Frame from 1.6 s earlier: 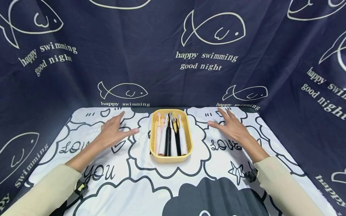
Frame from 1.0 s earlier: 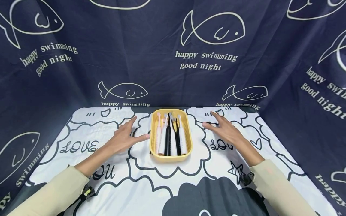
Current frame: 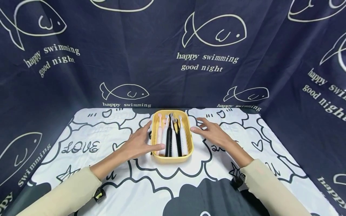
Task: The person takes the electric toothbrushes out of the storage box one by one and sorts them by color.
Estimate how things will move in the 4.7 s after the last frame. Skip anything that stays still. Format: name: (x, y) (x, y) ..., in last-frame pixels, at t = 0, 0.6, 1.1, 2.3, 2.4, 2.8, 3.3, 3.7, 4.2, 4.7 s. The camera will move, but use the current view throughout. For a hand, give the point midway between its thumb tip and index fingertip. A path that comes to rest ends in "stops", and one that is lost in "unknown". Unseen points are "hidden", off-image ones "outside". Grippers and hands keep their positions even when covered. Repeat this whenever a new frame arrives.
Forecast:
white electric toothbrush with gray bristles: (183, 137) (183, 137) (183, 137) (183, 138) (183, 138) (182, 137) (184, 133) (184, 131) (185, 127) (186, 122)
left hand: (160, 132) (166, 134) (166, 135) (166, 138) stops
right hand: (197, 123) (192, 124) (187, 126) (185, 131) (185, 130) (184, 129) (185, 126) (186, 124) (187, 121) (189, 116)

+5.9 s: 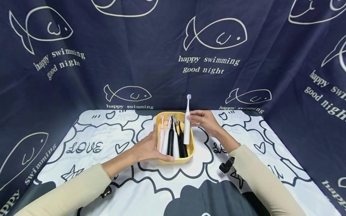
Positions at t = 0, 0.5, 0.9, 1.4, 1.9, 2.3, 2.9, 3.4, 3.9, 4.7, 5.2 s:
white electric toothbrush with gray bristles: (187, 122) (188, 120) (192, 116) (201, 114) (208, 112) (212, 112) (212, 110) (213, 107) (217, 107) (214, 104) (214, 104)
right hand: (191, 116) (193, 114) (197, 111) (206, 108) (213, 107) (218, 107) (218, 106) (220, 103) (224, 103) (218, 101) (219, 102)

